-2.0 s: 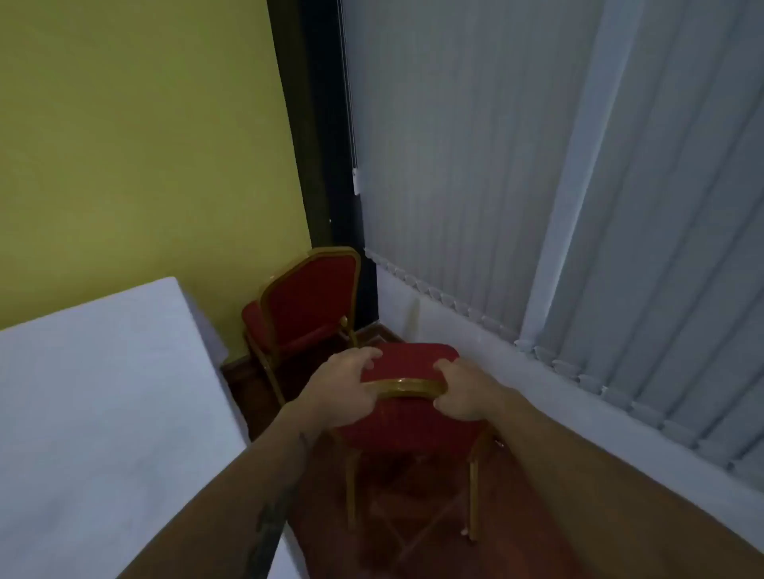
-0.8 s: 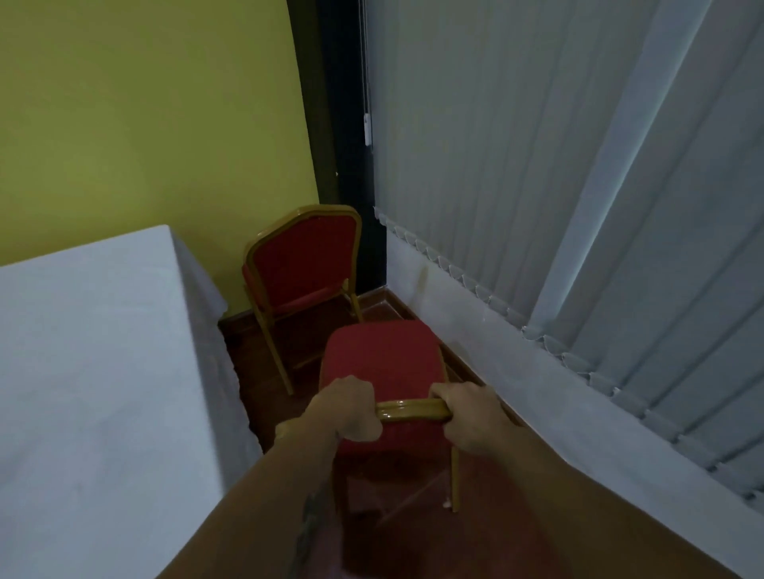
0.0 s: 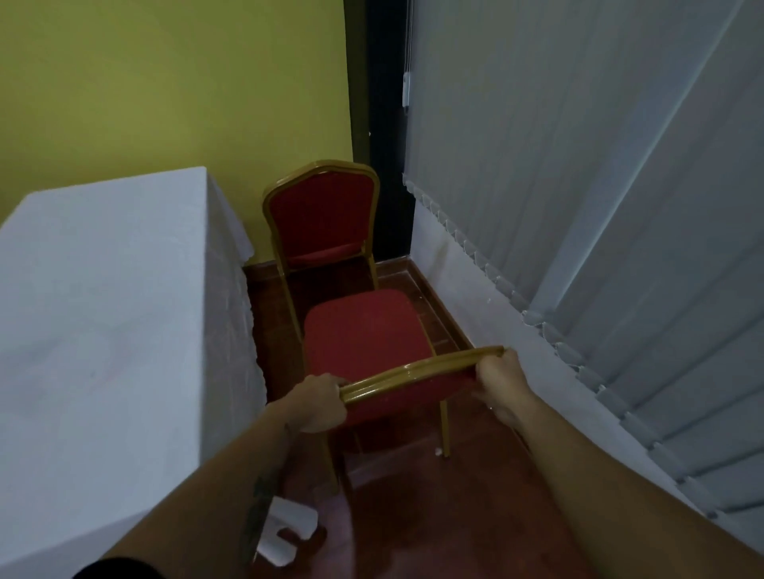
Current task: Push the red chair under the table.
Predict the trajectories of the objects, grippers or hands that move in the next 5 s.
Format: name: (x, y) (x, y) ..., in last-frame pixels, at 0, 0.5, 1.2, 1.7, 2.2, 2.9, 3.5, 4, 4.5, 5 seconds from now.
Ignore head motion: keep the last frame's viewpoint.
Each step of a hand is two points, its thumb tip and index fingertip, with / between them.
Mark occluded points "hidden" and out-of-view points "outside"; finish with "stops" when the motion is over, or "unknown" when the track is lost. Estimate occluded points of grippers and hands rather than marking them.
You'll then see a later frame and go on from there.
red chair with gold frame: (382, 370) (366, 378) (384, 371) (356, 378) (339, 391) (333, 330) (315, 310) (299, 316) (304, 330) (295, 225)
left hand: (345, 410)/(353, 394) (337, 425)/(348, 409) (422, 416)/(412, 411) (418, 401)/(399, 395) (418, 397)/(402, 389) (403, 324)/(383, 327) (371, 302)/(354, 313) (351, 309)/(333, 318) (316, 269)/(300, 275) (325, 168)/(322, 169)
right hand: (481, 374)/(490, 346) (420, 367)/(435, 361) (442, 316)/(444, 316) (410, 342)/(415, 333) (400, 338)/(399, 328) (374, 282)/(371, 274) (341, 268)/(340, 261) (324, 271)/(324, 262) (313, 254)/(317, 252) (358, 169)/(348, 156)

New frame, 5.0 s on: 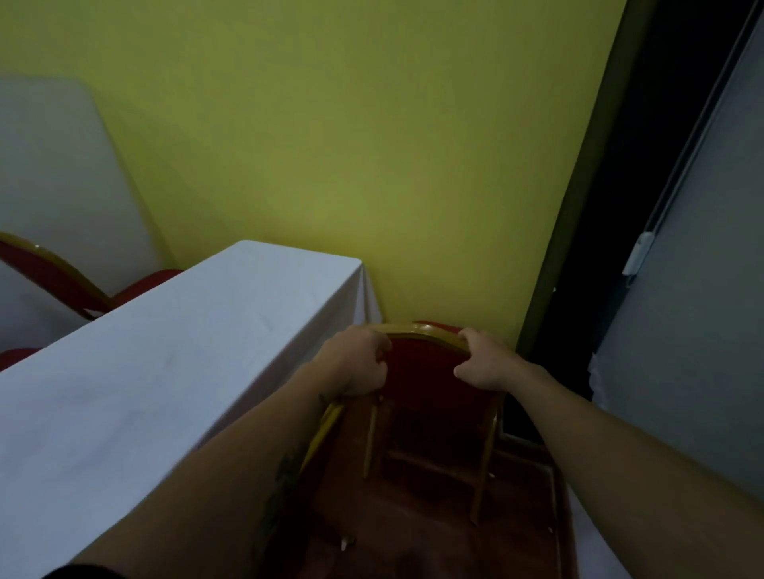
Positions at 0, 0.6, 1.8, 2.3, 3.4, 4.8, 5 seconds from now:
red chair with gold frame: (427, 382) (437, 378) (431, 402) (416, 387) (354, 386) (338, 368) (343, 381)
left hand: (379, 364)/(388, 356) (430, 350)/(430, 325) (429, 396)/(428, 397) (449, 391)/(445, 390) (433, 359)/(424, 359) (388, 338)/(382, 339) (354, 336)/(351, 331)
right hand: (455, 370)/(460, 337) (491, 366)/(471, 358) (504, 351)/(499, 361) (501, 340)/(503, 343) (439, 306)/(442, 307) (404, 282)/(419, 282) (394, 289)/(402, 281)

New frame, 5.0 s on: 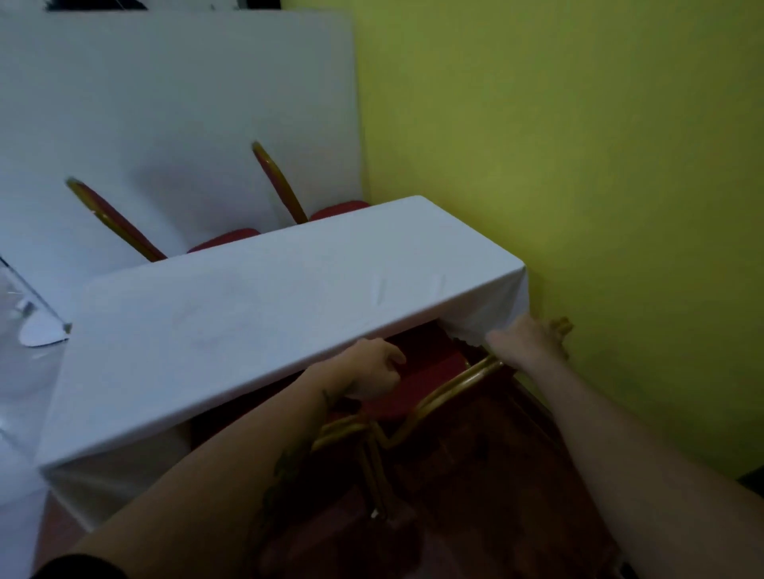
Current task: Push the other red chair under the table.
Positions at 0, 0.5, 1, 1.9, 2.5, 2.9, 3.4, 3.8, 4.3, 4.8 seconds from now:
red chair with gold frame: (430, 382) (248, 238) stops
red chair with white-wrapped legs: (143, 241) (143, 241) (143, 241) (143, 241) (134, 224) (143, 223) (128, 226) (115, 226) (122, 221) (125, 224)
left hand: (393, 373)/(404, 360) (51, 353)/(91, 335) outside outside (50, 188)/(70, 175) (68, 190)/(76, 189) (55, 193)/(56, 188) (49, 194)/(59, 190) (72, 166)/(86, 166) (88, 173)/(89, 170)
right hand: (490, 336)/(518, 326) (204, 324)/(215, 319) (4, 273)/(28, 257) (7, 197)/(20, 199) (66, 199)/(82, 199) (83, 210)/(81, 208) (61, 216)/(63, 214) (41, 212)/(36, 207) (56, 204)/(65, 206) (62, 207)/(82, 212)

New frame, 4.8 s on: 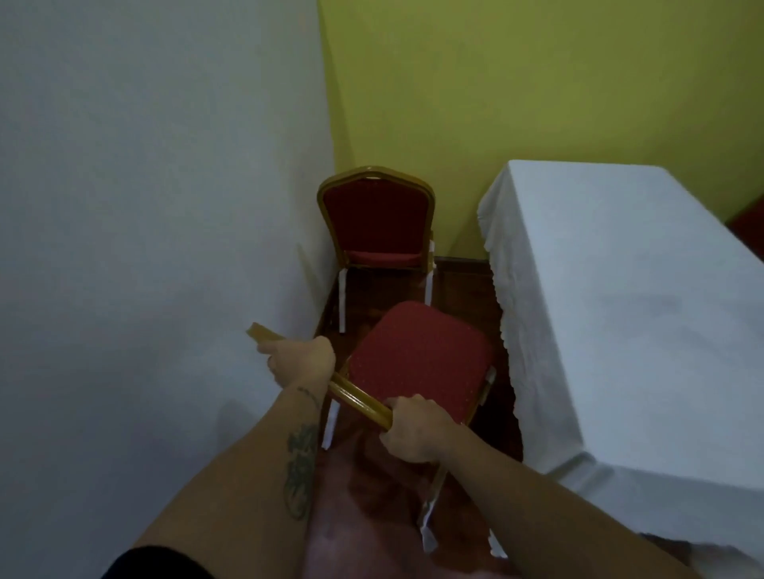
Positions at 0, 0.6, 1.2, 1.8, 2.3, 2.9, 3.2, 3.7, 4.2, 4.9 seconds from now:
red chair with white-wrapped legs: (400, 382) (398, 378) (419, 390) (427, 365) (445, 347) (452, 337) (445, 330) (458, 319) stops
red chair with white-wrapped legs: (380, 233) (380, 233) (380, 233) (380, 233) (380, 233) (380, 233) (380, 233) (384, 238) (394, 248) (397, 252)
left hand: (317, 347)/(270, 350) (304, 323)/(260, 311) (324, 310)/(315, 293) (359, 273)/(338, 255) (402, 249)/(385, 228) (426, 233)/(411, 227) (428, 232)/(415, 230) (372, 173)/(377, 172) (366, 181)/(373, 177) (356, 185)/(366, 184)
right hand: (385, 432)/(384, 415) (341, 420)/(353, 414) (320, 406)/(342, 403) (344, 358)/(373, 348) (384, 321)/(408, 319) (401, 310)/(421, 313) (412, 301)/(435, 294) (414, 199)/(425, 193) (393, 185)/(402, 168) (395, 195)/(399, 184)

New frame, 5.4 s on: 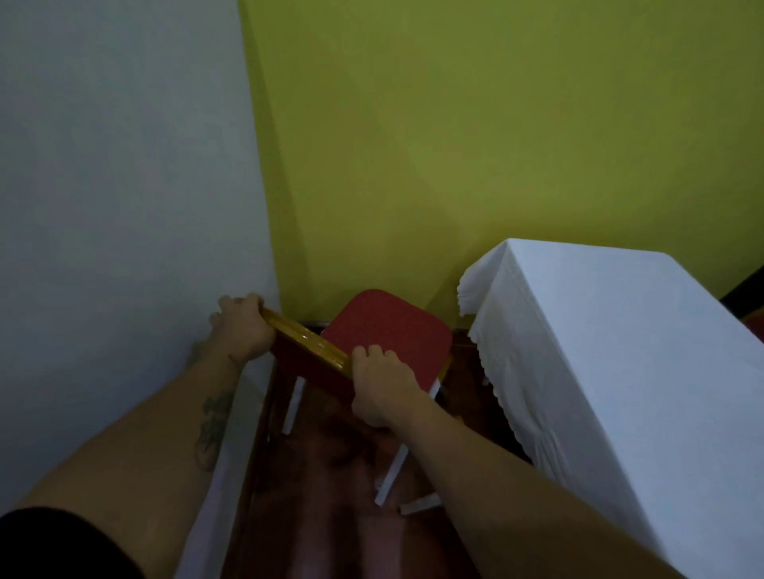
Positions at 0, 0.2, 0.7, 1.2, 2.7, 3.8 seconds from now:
red chair with white-wrapped legs: (364, 352) (359, 358) (362, 361) (397, 366) (419, 353) (463, 350)
left hand: (264, 330)/(262, 310) (272, 317)/(255, 317) (315, 333)/(245, 311) (332, 309)/(287, 278) (366, 278)/(370, 257) (458, 282)/(435, 254)
right hand: (355, 394)/(359, 357) (358, 400)/(366, 372) (356, 408)/(359, 375) (330, 389)/(353, 361) (345, 320)/(376, 299) (444, 324)/(454, 312)

